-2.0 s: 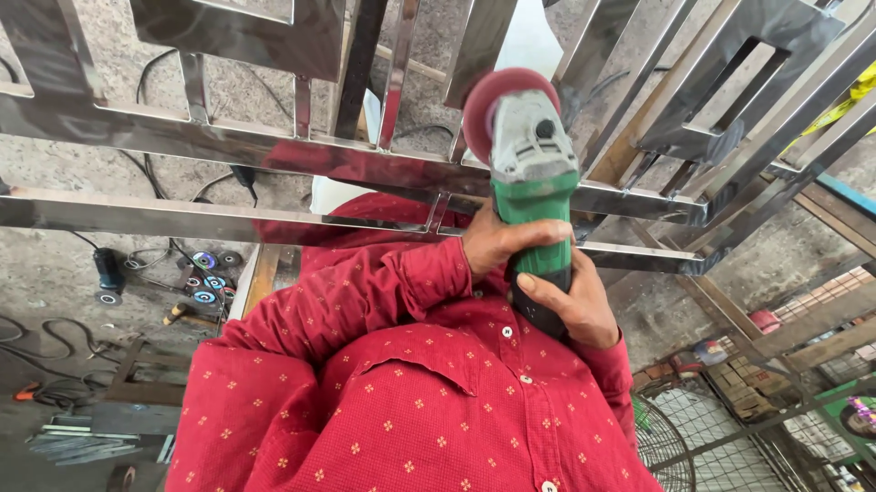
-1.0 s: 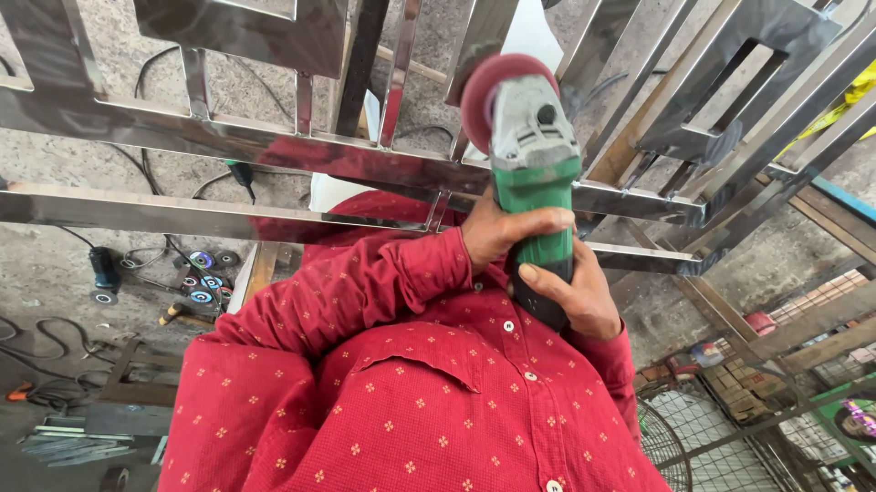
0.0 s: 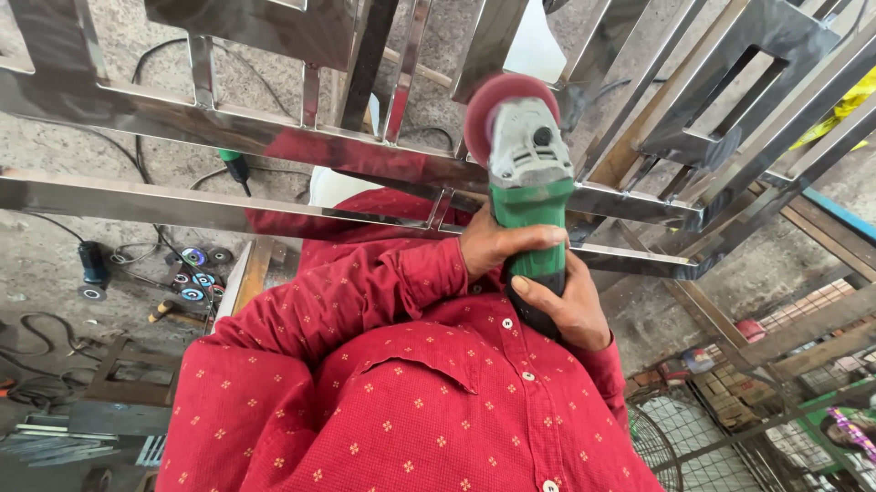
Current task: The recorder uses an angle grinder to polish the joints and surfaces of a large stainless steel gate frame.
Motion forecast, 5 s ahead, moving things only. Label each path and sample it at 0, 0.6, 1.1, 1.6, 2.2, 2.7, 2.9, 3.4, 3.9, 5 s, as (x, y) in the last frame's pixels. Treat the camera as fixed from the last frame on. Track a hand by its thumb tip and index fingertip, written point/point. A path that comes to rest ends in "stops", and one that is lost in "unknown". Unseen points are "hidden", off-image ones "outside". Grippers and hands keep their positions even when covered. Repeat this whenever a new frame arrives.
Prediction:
green angle grinder with red polishing disc: (530, 189) (520, 193) (515, 198) (505, 185) (516, 180) (515, 168) (528, 188) (521, 173) (521, 169) (515, 180)
left hand: (551, 237)/(557, 204) (542, 238)/(551, 207) (536, 241)/(546, 221) (531, 228)/(540, 213) (543, 223)/(552, 211) (544, 216)/(554, 204) (550, 230)/(558, 201) (546, 217)/(553, 196) (549, 217)/(556, 201) (542, 222)/(550, 204)
right hand: (520, 281)/(522, 249) (513, 285)/(520, 248) (505, 289)/(515, 244) (501, 282)/(514, 228) (511, 278)/(518, 233) (509, 270)/(517, 221) (518, 283)/(524, 243) (513, 271)/(519, 231) (515, 268)/(519, 227) (508, 275)/(512, 240)

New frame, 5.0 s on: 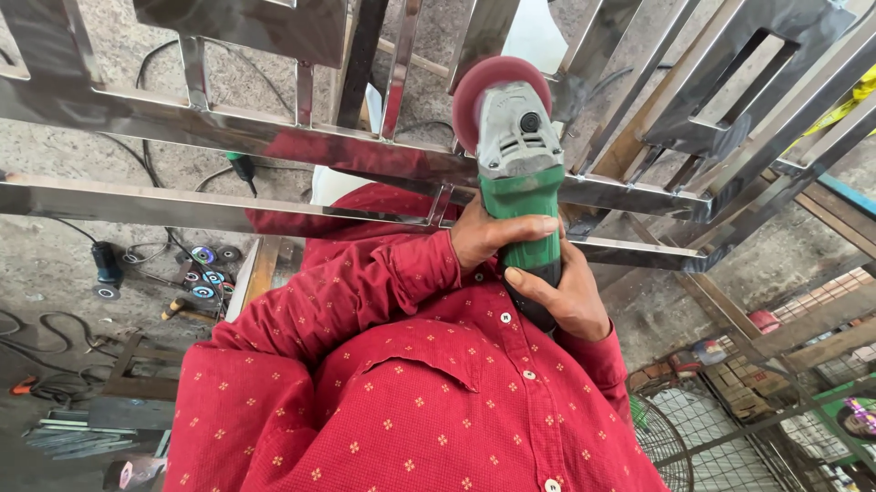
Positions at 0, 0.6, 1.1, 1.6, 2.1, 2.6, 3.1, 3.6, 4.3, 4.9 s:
green angle grinder with red polishing disc: (520, 180) (539, 179) (516, 169) (527, 163) (538, 154) (540, 147) (537, 152) (537, 165) stops
left hand: (547, 224)/(556, 205) (558, 221)/(566, 192) (552, 203)/(554, 192) (570, 198)/(564, 184) (584, 188)/(573, 172) (580, 182)/(572, 169) (580, 183)/(573, 174) (581, 195)/(573, 183) (581, 204)/(573, 184) (576, 203)/(569, 174)
right hand: (512, 276)/(518, 239) (523, 268)/(525, 234) (519, 257)/(516, 218) (536, 248)/(534, 185) (545, 243)/(547, 173) (546, 240)/(547, 170) (541, 248)/(532, 193) (535, 262)/(524, 220) (536, 261)/(528, 222) (538, 258)/(530, 228)

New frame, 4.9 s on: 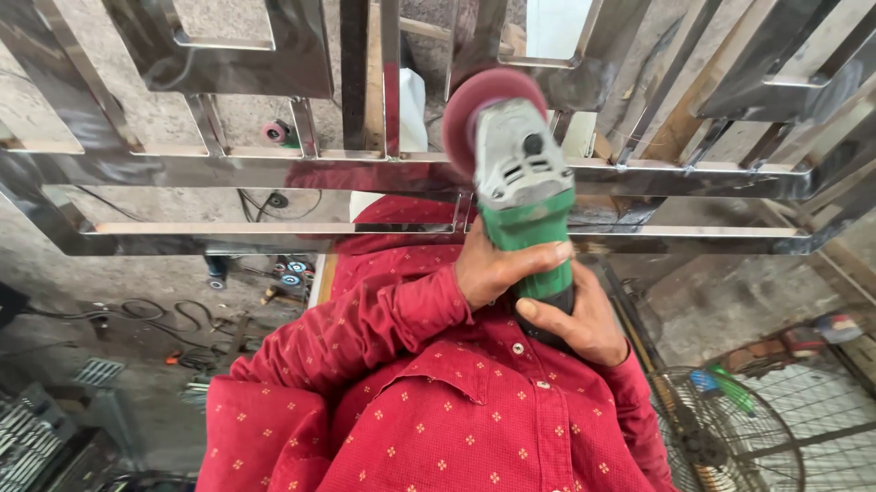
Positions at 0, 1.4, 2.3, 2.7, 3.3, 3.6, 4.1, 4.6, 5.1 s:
green angle grinder with red polishing disc: (526, 204) (539, 187) (556, 148) (589, 144) (574, 150) (604, 140) (578, 166) (571, 170) (618, 143)
left hand: (557, 255)/(557, 212) (567, 239)/(592, 205) (583, 208)/(603, 165) (609, 203)/(628, 151) (597, 210)/(621, 161) (627, 198)/(654, 153) (599, 223)/(624, 180) (593, 230)/(623, 184) (633, 208)/(658, 154)
right hand: (525, 307)/(526, 264) (548, 277)/(566, 230) (555, 259)/(572, 228) (572, 254)/(585, 219) (567, 262)/(583, 229) (578, 257)/(589, 229) (571, 268)/(589, 230) (569, 262)/(592, 211) (594, 253)/(616, 210)

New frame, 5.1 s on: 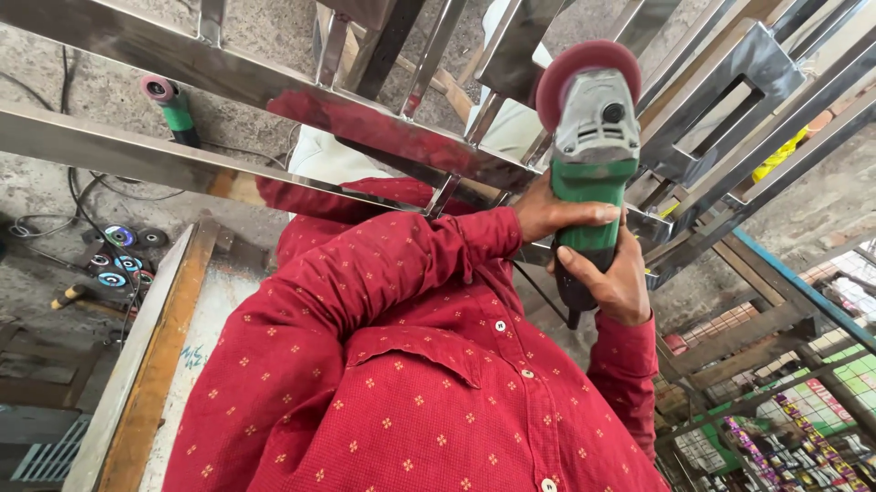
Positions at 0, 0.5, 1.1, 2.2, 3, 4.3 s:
green angle grinder with red polishing disc: (593, 167) (555, 183) (560, 184) (565, 165) (572, 158) (558, 165)
left hand: (603, 216)/(616, 183) (574, 229)/(590, 197) (584, 231)/(597, 197) (585, 215)/(600, 193) (593, 206)/(606, 188) (590, 212)/(600, 197)
right hand: (560, 254)/(573, 224) (539, 268)/(563, 207) (551, 261)/(573, 213) (543, 257)/(563, 211) (553, 252)/(569, 204) (554, 255)/(559, 229)

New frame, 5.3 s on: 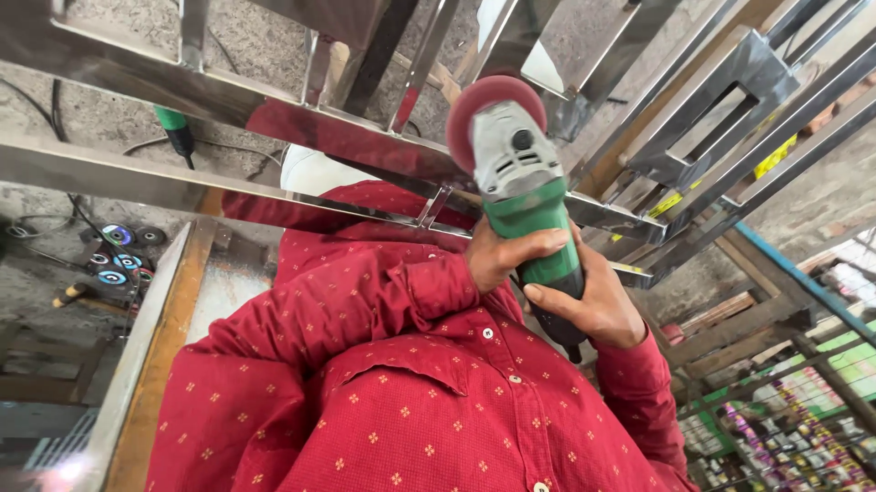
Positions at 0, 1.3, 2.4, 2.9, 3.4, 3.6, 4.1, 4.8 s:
green angle grinder with red polishing disc: (524, 200) (549, 183) (547, 185) (554, 184) (499, 188) (490, 185) (513, 191) (510, 195)
left hand: (560, 238)/(570, 223) (573, 229)/(584, 212) (564, 235)/(579, 199) (572, 237)/(588, 199) (521, 247)/(548, 205) (511, 244)/(543, 202) (522, 248)/(558, 206) (516, 254)/(555, 219)
right hand: (534, 285)/(541, 241) (540, 279)/(554, 226) (533, 272)/(562, 201) (537, 275)/(568, 201) (498, 280)/(530, 213) (493, 278)/(526, 217) (502, 278)/(551, 201) (488, 281)/(550, 202)

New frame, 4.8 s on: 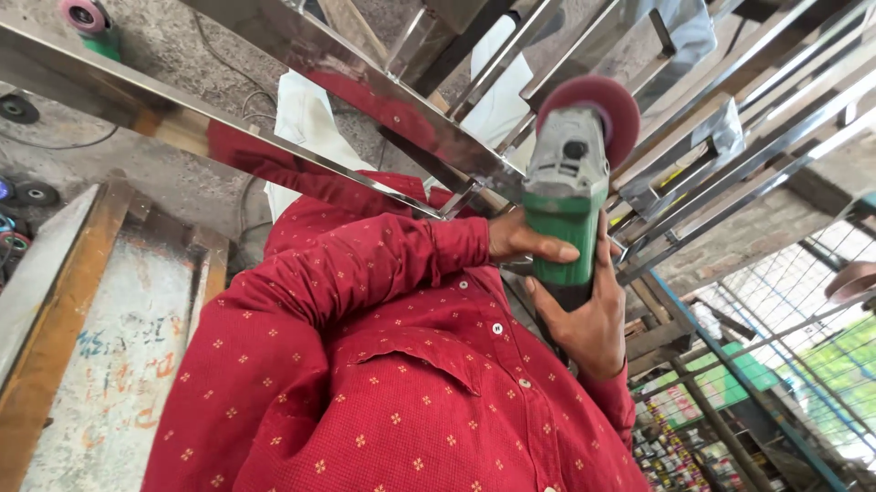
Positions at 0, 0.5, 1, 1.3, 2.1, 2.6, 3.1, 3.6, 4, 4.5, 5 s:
green angle grinder with red polishing disc: (564, 200) (540, 180) (572, 236) (559, 224) (576, 200) (569, 218) (562, 198) (559, 196) (564, 182) (535, 196) (563, 197)
left hand: (569, 254)/(602, 228) (542, 241)/(583, 218) (592, 292)/(596, 246) (593, 275)/(574, 233) (612, 251)/(579, 203) (594, 269)/(580, 220) (588, 248)/(587, 210) (580, 249)/(587, 219) (584, 236)/(595, 211) (565, 251)/(575, 223) (579, 249)/(591, 217)
right hand: (526, 278)/(597, 212) (508, 267)/(576, 219) (554, 319)/(541, 294) (579, 309)/(527, 276) (588, 296)/(537, 277) (578, 301)/(538, 275) (549, 282)/(544, 266) (545, 273)/(556, 240) (541, 267)/(564, 211) (527, 283)/(561, 212) (543, 275)/(572, 218)

